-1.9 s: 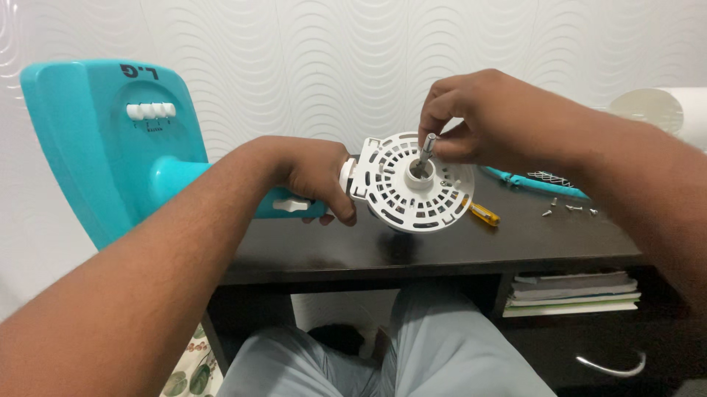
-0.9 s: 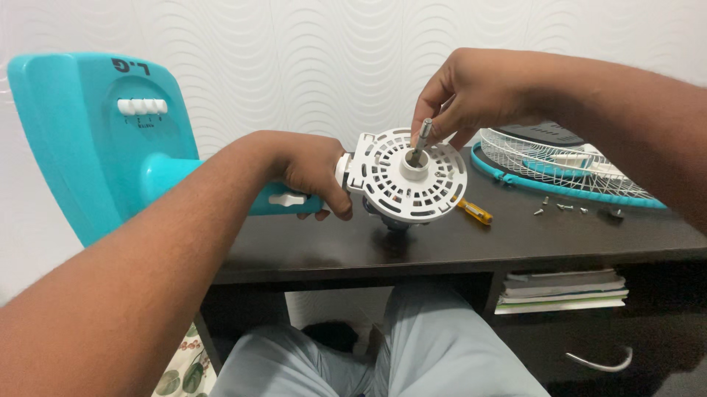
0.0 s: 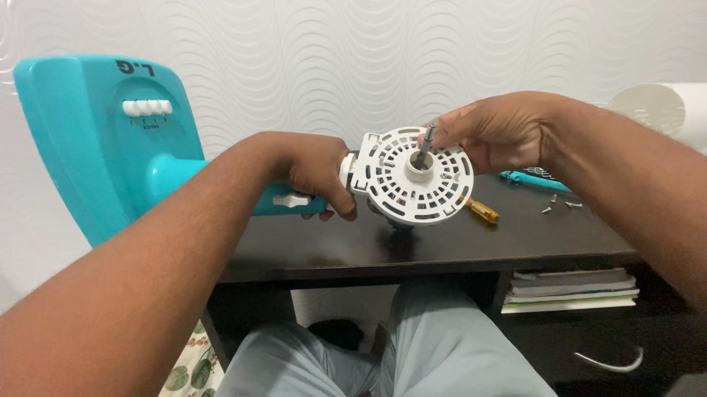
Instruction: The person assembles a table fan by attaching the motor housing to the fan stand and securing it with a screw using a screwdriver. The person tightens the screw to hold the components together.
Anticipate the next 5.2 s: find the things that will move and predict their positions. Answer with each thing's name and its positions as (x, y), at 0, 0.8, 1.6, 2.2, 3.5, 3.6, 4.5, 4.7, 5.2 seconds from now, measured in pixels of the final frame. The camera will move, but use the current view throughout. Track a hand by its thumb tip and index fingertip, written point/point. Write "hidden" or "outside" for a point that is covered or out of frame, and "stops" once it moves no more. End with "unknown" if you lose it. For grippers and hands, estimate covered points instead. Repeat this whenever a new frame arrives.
yellow-handled screwdriver: (479, 208) (479, 208) (479, 208) (479, 208) (479, 208) (479, 208) (498, 177) (496, 165) (473, 166)
small silver screw: hidden hidden (420, 147) (419, 148) (420, 148) (419, 147) (418, 162) stops
right hand: (427, 142)/(421, 141) (428, 147)/(413, 146) (434, 152)/(424, 139) (429, 148)/(430, 142) (432, 159)/(430, 147) (432, 155)/(436, 142) (522, 179)/(526, 188) (518, 173)/(516, 158) (472, 172)/(488, 162)

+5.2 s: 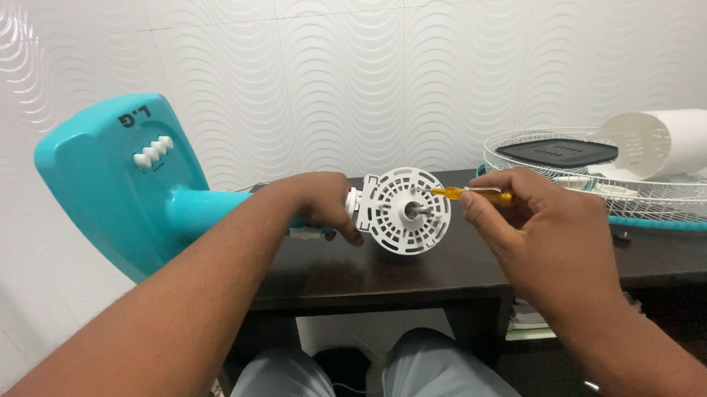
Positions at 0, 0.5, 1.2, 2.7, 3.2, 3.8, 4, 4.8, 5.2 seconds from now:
yellow-handled screwdriver: (464, 194) (460, 194) (449, 213) (437, 199) (449, 203) (440, 202) (444, 206) (464, 214) (450, 210)
small silver screw: (414, 190) (414, 190) (413, 194) (417, 191) (421, 196) (421, 193) (422, 197) (426, 200) (427, 200)
right hand: (464, 200)/(478, 189) (458, 201)/(471, 187) (436, 223)/(457, 203) (446, 199)/(474, 217) (453, 210)/(469, 210) (444, 207)/(465, 218) (450, 208)/(470, 204) (459, 224)/(482, 210) (460, 212)/(474, 206)

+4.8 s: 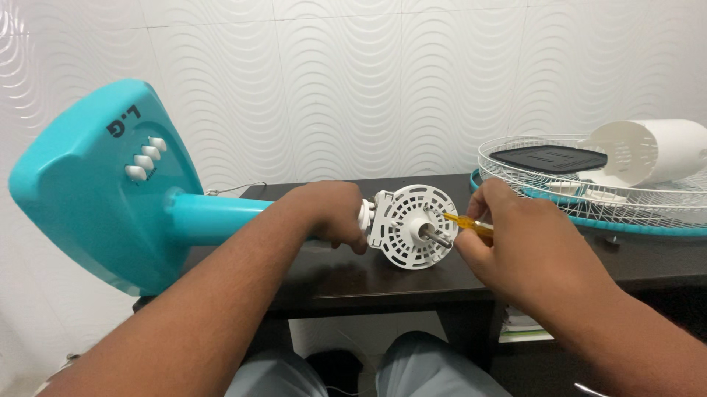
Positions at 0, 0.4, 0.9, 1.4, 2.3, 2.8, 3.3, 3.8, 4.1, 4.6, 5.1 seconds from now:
yellow-handled screwdriver: (465, 223) (451, 218) (453, 221) (450, 214) (463, 216) (464, 218) (463, 219) (462, 222) (468, 221) (453, 214) (453, 216)
right hand: (460, 232)/(483, 219) (461, 220)/(474, 214) (459, 219)/(476, 228) (461, 215)/(472, 221) (454, 219)/(479, 216) (458, 223)/(478, 219) (453, 222)/(472, 209) (456, 226)/(474, 220) (458, 229)/(479, 212) (454, 220)/(481, 213) (463, 217)/(484, 231)

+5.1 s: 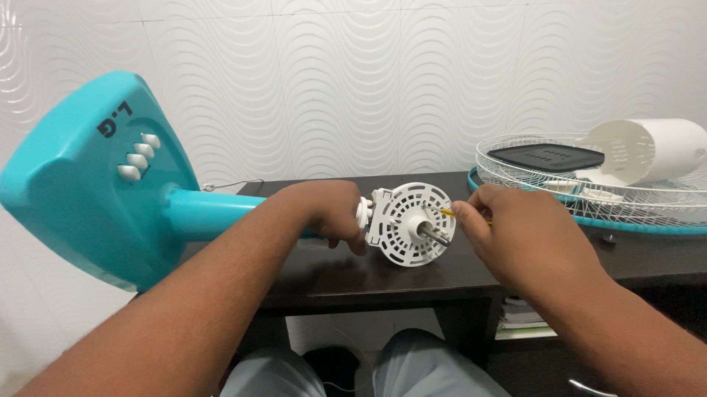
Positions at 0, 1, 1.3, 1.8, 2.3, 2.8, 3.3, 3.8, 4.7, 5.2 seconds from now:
right hand: (458, 213)/(479, 228) (452, 219)/(458, 221) (463, 203)/(468, 239) (456, 225)/(468, 219) (455, 229)/(457, 212) (443, 223)/(451, 211) (449, 221)/(455, 209) (453, 222)/(459, 213) (458, 197)/(465, 214) (469, 204)/(465, 222)

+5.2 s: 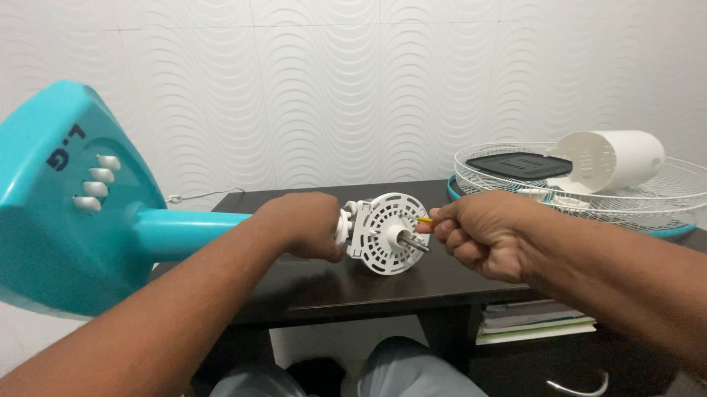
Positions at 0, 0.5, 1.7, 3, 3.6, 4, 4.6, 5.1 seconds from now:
teal table fan body with white motor housing: (177, 235) (171, 234) (177, 217) (176, 220) (178, 221) (189, 226) (179, 219) (175, 220)
yellow-handled screwdriver: (425, 221) (420, 229) (453, 270) stops
left hand: (332, 258)/(325, 244) (331, 257)/(319, 249) (320, 251)/(314, 247) (320, 252)/(317, 247) (322, 252)/(316, 247) (332, 248)/(327, 239) (352, 250)/(342, 230) (372, 204)/(339, 227)
right hand: (444, 213)/(441, 231) (428, 217)/(417, 240) (522, 222)/(521, 211) (519, 224)/(529, 219) (513, 225)/(519, 220) (515, 224)/(525, 221) (514, 232)/(516, 224) (516, 221)/(516, 213)

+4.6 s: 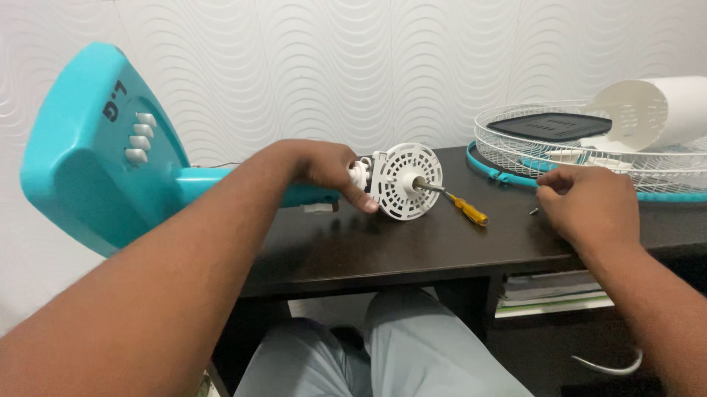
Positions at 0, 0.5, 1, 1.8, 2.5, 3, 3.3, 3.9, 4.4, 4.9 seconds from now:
left hand: (370, 213)/(360, 196) (391, 166)/(358, 193) (393, 160)/(358, 202) (398, 158)/(365, 192) (393, 146)/(365, 171) (393, 145)/(371, 167) (394, 147)/(366, 173) (397, 146)/(368, 196) (380, 167)/(357, 183) (383, 164)/(357, 178)
right hand: (541, 194)/(544, 185) (544, 180)/(543, 172) (419, 175)/(426, 171) (395, 185)/(401, 175) (393, 186)/(404, 180) (396, 186)/(402, 180) (394, 186)/(400, 177) (394, 186)/(402, 181) (397, 185)/(403, 178) (395, 187)/(406, 185)

